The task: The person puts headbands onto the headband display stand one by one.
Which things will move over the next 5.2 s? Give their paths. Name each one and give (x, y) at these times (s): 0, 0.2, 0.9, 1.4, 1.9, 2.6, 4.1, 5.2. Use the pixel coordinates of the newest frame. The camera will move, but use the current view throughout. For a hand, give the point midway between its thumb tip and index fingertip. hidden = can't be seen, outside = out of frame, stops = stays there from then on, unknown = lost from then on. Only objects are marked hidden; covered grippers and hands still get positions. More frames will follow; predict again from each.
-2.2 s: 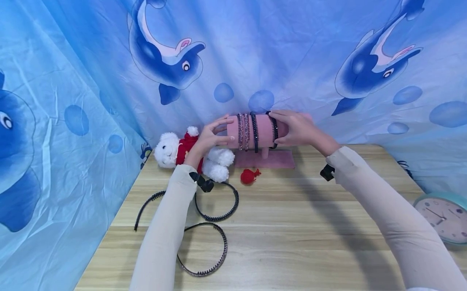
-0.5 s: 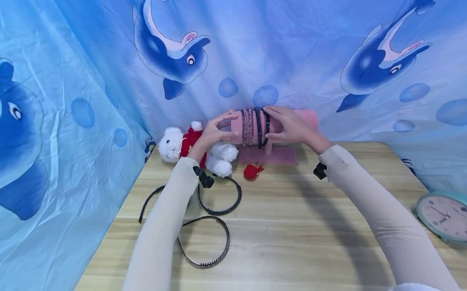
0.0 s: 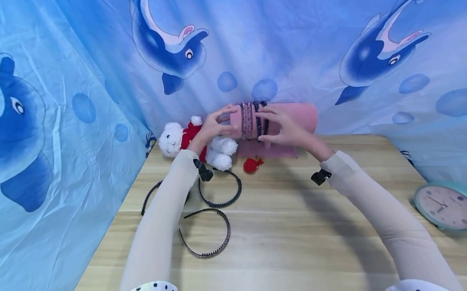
pink rhinestone headband: (228, 233) (228, 233) (228, 233) (230, 232) (242, 230) (245, 212) (279, 145) (334, 123)
right hand: (254, 127) (244, 151) (225, 223) (226, 232) (234, 227) (240, 212) (282, 146) (343, 125)

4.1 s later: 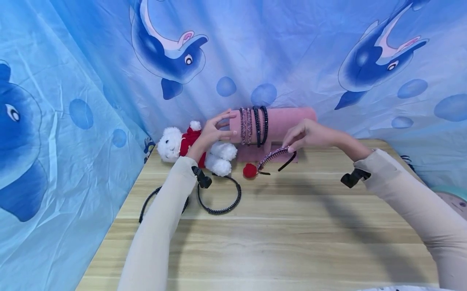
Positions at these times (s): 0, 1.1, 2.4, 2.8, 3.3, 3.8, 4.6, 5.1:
pink rhinestone headband: (279, 150) (334, 128) (345, 121) (336, 122) (325, 122) (318, 122) stops
right hand: (282, 151) (343, 130) (343, 120) (334, 120) (323, 119) (316, 119) stops

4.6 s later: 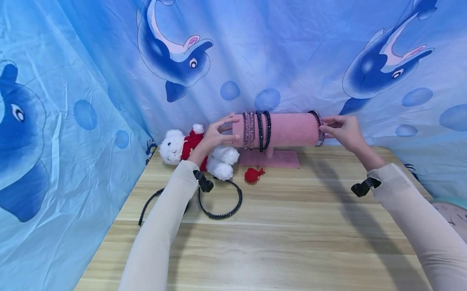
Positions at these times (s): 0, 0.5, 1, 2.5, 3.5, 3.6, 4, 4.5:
pink rhinestone headband: (321, 127) (320, 127) (319, 128) (304, 128) (289, 128) (287, 128) (282, 128) (280, 128)
right hand: (320, 123) (318, 124) (318, 123) (303, 126) (286, 126) (284, 126) (280, 126) (279, 126)

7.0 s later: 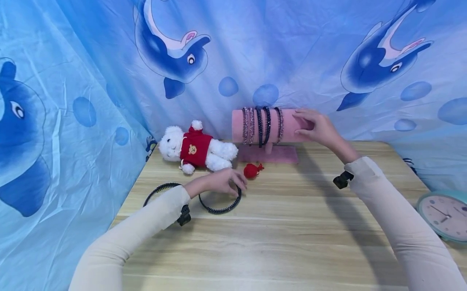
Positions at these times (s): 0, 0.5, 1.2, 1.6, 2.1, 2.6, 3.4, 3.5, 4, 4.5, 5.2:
black beaded headband: (239, 196) (242, 195) (248, 205) (249, 201) (243, 193) (231, 189) (224, 171) (222, 168) (216, 149) (204, 120) (215, 103)
left hand: (238, 195) (240, 198) (243, 199) (240, 197) (231, 189) (220, 189) (209, 174) (208, 171) (200, 156) (187, 131) (208, 112)

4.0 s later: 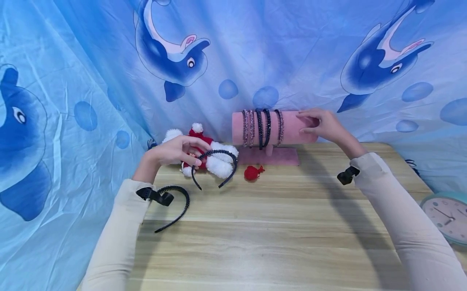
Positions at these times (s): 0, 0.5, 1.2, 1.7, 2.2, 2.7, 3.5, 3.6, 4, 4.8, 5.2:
black beaded headband: (216, 151) (204, 122) (215, 106) (223, 115) (231, 122) (234, 124) (235, 125) (235, 125) (237, 126) (245, 127) (248, 127)
left hand: (200, 158) (187, 134) (208, 115) (220, 118) (227, 121) (231, 125) (231, 121) (232, 122) (235, 124) (242, 125) (245, 125)

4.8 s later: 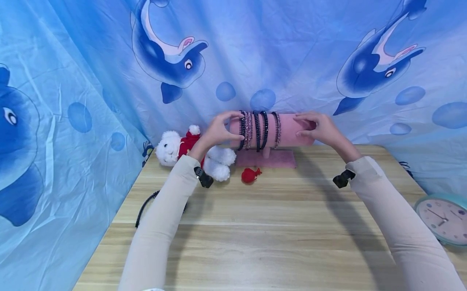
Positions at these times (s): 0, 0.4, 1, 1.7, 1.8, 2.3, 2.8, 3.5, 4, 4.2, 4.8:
black toothed headband: (155, 195) (155, 195) (155, 195) (155, 195) (155, 195) (155, 195) (155, 195) (155, 195) (171, 190) stops
left hand: (240, 127) (243, 127) (240, 128) (236, 126) (233, 126) (201, 146) (173, 174) (159, 185) (160, 190) (161, 192) (156, 193)

